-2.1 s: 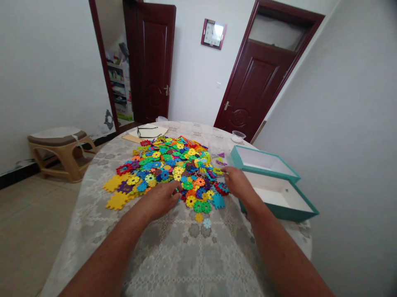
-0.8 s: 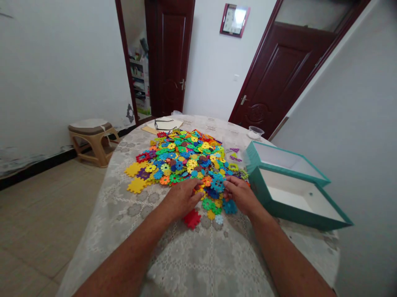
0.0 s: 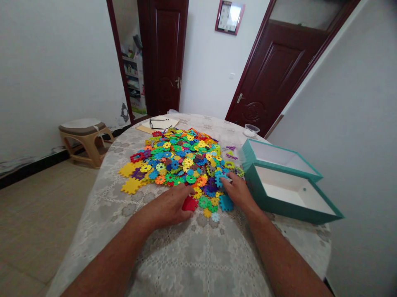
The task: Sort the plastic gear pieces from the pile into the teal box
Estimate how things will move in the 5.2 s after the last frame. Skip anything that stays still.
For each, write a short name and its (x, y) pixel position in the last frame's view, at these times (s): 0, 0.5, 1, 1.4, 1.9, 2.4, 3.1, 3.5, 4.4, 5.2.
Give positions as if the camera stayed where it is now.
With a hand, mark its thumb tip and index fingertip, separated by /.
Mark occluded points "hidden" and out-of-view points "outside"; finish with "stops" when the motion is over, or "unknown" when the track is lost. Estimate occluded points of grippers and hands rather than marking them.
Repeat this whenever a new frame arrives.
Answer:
red square piece: (190, 204) (191, 197) (191, 188) (190, 186) (197, 188) (204, 188) hidden hidden hidden hidden
large blue gear: (220, 179) (220, 182) (213, 186) (211, 187) (211, 185) (210, 185) (263, 157) hidden hidden hidden
large red gear: (226, 181) (226, 181) (226, 181) (226, 181) (226, 181) (226, 181) (226, 181) (230, 184) (224, 180) (196, 187)
orange square piece: hidden hidden (241, 183) (241, 183) (241, 183) (241, 183) (241, 183) (237, 184) (226, 186) (226, 188)
left hand: (190, 212)/(196, 197) (188, 203)/(199, 187) (185, 194)/(195, 182) (186, 190)/(193, 186) (194, 190)/(197, 187) (203, 189)/(206, 180) (193, 185)/(196, 183) (192, 186)/(195, 185) (195, 188)/(197, 185) (193, 187)/(193, 190)
right hand: (222, 179)/(223, 179) (222, 181)/(221, 181) (215, 186)/(217, 183) (212, 188)/(211, 186) (211, 186)/(210, 176) (209, 193)/(203, 179) (270, 151)/(271, 142) (230, 187)/(231, 179) (222, 186)/(219, 181) (223, 187)/(219, 181)

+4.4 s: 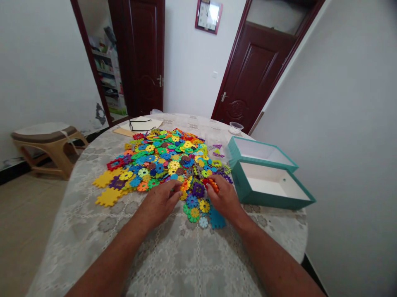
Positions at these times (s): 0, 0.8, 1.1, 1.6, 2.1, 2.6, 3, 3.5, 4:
large red gear: (208, 182) (183, 191) (182, 192) (182, 189) (188, 196) (173, 183) (177, 185) stops
orange square piece: (214, 186) (214, 188) (201, 191) (217, 182) (199, 197) (184, 186) (187, 189) stops
grey square piece: hidden hidden hidden hidden hidden (209, 196) (212, 196) (216, 187) (206, 186)
left hand: (182, 192)/(184, 189) (180, 191)/(180, 194) (178, 191)/(179, 196) (178, 190)/(180, 193) (195, 201)/(197, 198) (183, 184)/(182, 187) (187, 188)/(185, 191) stops
right hand: (210, 186)/(206, 181) (211, 187)/(207, 182) (198, 193)/(197, 188) (212, 182)/(214, 180) (195, 203)/(192, 187) (213, 196)/(210, 186) (212, 202)/(212, 193) (218, 190)/(216, 189) (208, 188)/(206, 186)

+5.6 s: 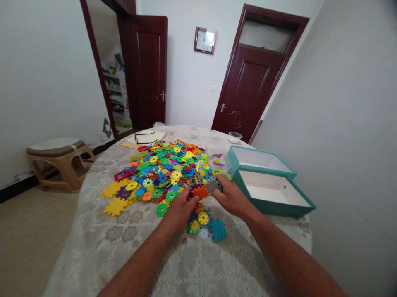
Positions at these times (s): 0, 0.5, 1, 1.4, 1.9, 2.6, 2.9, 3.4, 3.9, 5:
orange square piece: (200, 192) (198, 206) (238, 163) (247, 161) hidden hidden hidden hidden hidden hidden
grey square piece: (213, 186) (201, 197) hidden hidden hidden hidden hidden hidden hidden hidden
turquoise square piece: (218, 230) (218, 230) (218, 230) (218, 230) (216, 231) (210, 204) (214, 197) (196, 210) (180, 193) (180, 195)
small yellow gear: (203, 218) (203, 218) (203, 218) (203, 218) (203, 218) (203, 218) (203, 218) (204, 215) (204, 213) (256, 200)
left hand: (201, 198)/(199, 199) (197, 209)/(197, 212) (188, 204)/(191, 197) (197, 236)/(207, 219) (192, 223)/(195, 223) (188, 220)/(192, 221) (190, 217)/(194, 210) (190, 206)/(191, 207) (175, 191)/(175, 193) (176, 193)/(175, 193)

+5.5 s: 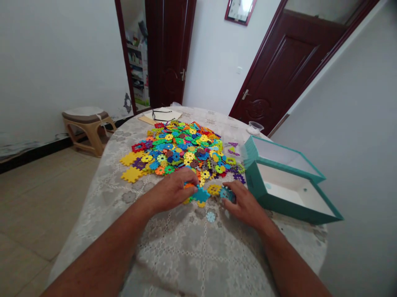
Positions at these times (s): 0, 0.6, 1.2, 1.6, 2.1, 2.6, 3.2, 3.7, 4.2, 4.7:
turquoise square piece: (202, 196) (205, 199) (197, 187) (206, 194) (218, 205) hidden hidden hidden hidden hidden
light blue lattice square: (227, 195) (224, 190) (220, 193) (214, 194) (221, 198) (267, 148) hidden hidden hidden hidden
yellow lattice square: (215, 190) (215, 190) (221, 195) (221, 188) (227, 192) hidden hidden hidden hidden hidden
left hand: (196, 188)/(197, 189) (199, 194)/(202, 195) (195, 181)/(193, 184) (209, 192)/(211, 192) (209, 199)/(214, 186) (176, 198)/(174, 190) (185, 198)/(188, 186) (190, 188)/(189, 188) (190, 184)/(186, 188) (201, 187)/(197, 189)
right hand: (225, 199)/(221, 186) (223, 196)/(220, 181) (218, 204)/(215, 185) (212, 207)/(210, 183) (226, 199)/(218, 189) (269, 148)/(271, 143) (202, 211)/(200, 195) (208, 195)/(204, 192) (207, 186)/(202, 185) (206, 188)/(207, 189)

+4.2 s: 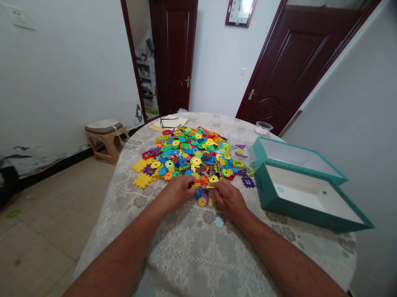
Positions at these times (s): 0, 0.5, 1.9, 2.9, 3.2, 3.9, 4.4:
bunch of yellow and purple gears: (208, 187) (211, 191) (212, 197) (251, 172) (279, 174) hidden hidden
left hand: (197, 188)/(194, 193) (208, 191)/(204, 193) (202, 199)/(203, 198) (207, 190)/(207, 181) (195, 192)/(197, 190) (200, 204)/(202, 197) (202, 198)/(201, 197)
right hand: (214, 190)/(210, 189) (213, 192)/(214, 193) (214, 201)/(207, 195) (249, 174)/(246, 168) (279, 173)/(277, 168) (215, 207)/(214, 203) (212, 200)/(212, 199)

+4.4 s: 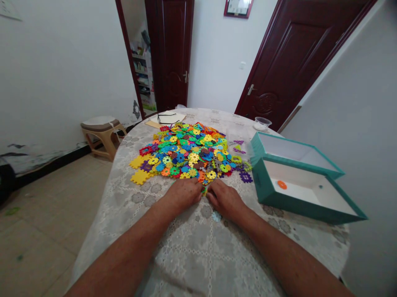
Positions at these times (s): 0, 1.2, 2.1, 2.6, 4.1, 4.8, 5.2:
small green gear: (204, 191) (201, 189) (279, 164) (272, 180) stops
yellow square piece: (140, 177) (140, 177) (140, 177) hidden (161, 177) stops
red gear with blue centre: hidden hidden hidden hidden (209, 183) (223, 181) (223, 181)
left hand: (199, 193)/(198, 193) (199, 192)/(201, 193) (141, 149)/(144, 147) (161, 165)/(153, 160) (196, 179)/(199, 178) (198, 180)/(202, 176) (203, 185)/(205, 180)
right hand: (209, 195)/(209, 194) (207, 197)/(204, 189) (278, 167)/(281, 160) (220, 189)/(215, 183) (216, 186)/(210, 183) (222, 182)/(219, 183) (221, 183)/(220, 184)

